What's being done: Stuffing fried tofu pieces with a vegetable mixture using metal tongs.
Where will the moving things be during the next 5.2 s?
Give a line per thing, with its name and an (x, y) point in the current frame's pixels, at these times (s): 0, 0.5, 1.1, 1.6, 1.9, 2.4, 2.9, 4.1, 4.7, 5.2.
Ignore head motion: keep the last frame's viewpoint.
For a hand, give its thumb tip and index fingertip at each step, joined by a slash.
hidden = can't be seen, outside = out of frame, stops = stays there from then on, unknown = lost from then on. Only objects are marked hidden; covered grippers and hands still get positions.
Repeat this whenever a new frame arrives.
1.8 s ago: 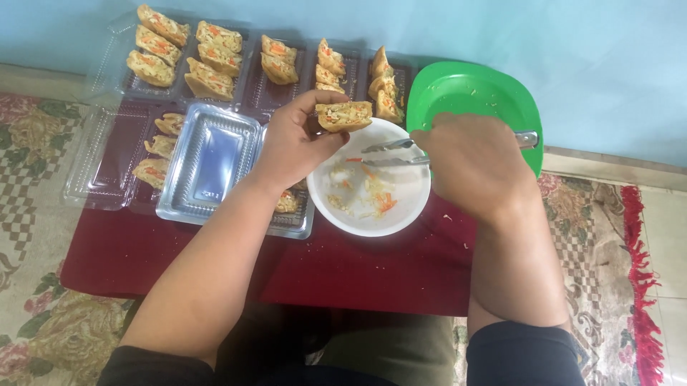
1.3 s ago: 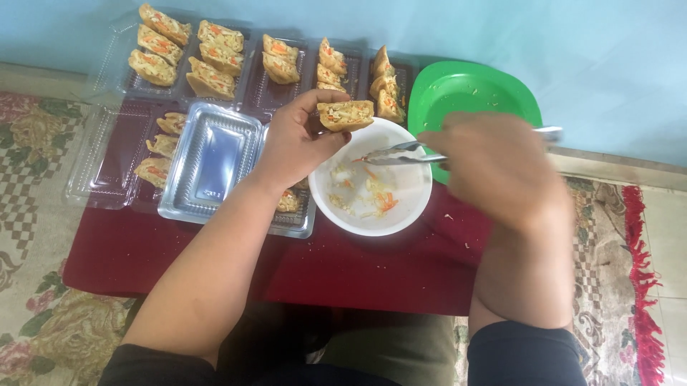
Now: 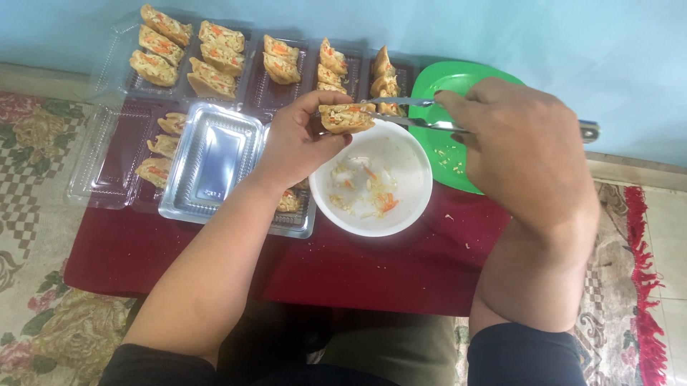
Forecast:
metal tongs: (472, 119) (462, 170) (475, 157) (479, 128) (477, 130) (470, 135) (471, 130) (476, 133) (466, 131) (479, 131)
right hand: (469, 125)/(445, 98) (464, 187)/(451, 171) (492, 173)/(447, 145) (482, 141)/(454, 114) (471, 131)/(450, 116) (460, 139)/(437, 117) (469, 137)/(441, 116) (470, 135)/(447, 113) (461, 136)/(435, 117) (468, 132)/(446, 106)

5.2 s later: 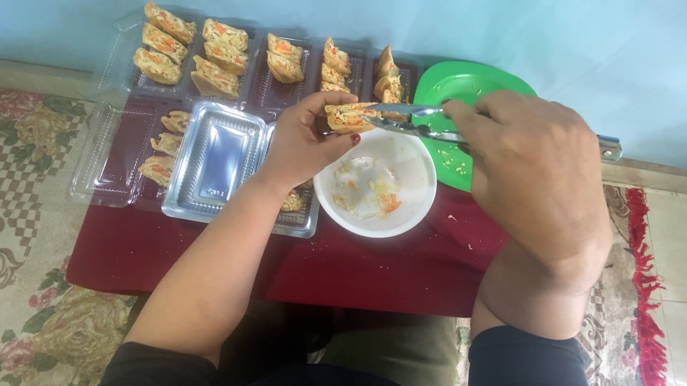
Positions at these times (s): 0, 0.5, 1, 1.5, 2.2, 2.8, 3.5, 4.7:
metal tongs: (485, 130) (476, 131) (480, 128) (464, 129) (462, 120) (472, 114) (463, 179) (466, 178)
right hand: (474, 130)/(453, 105) (468, 130)/(443, 110) (467, 125)/(447, 105) (464, 135)/(437, 107) (455, 120)/(427, 95) (460, 117)/(438, 85) (445, 192)/(436, 178) (442, 181)/(443, 186)

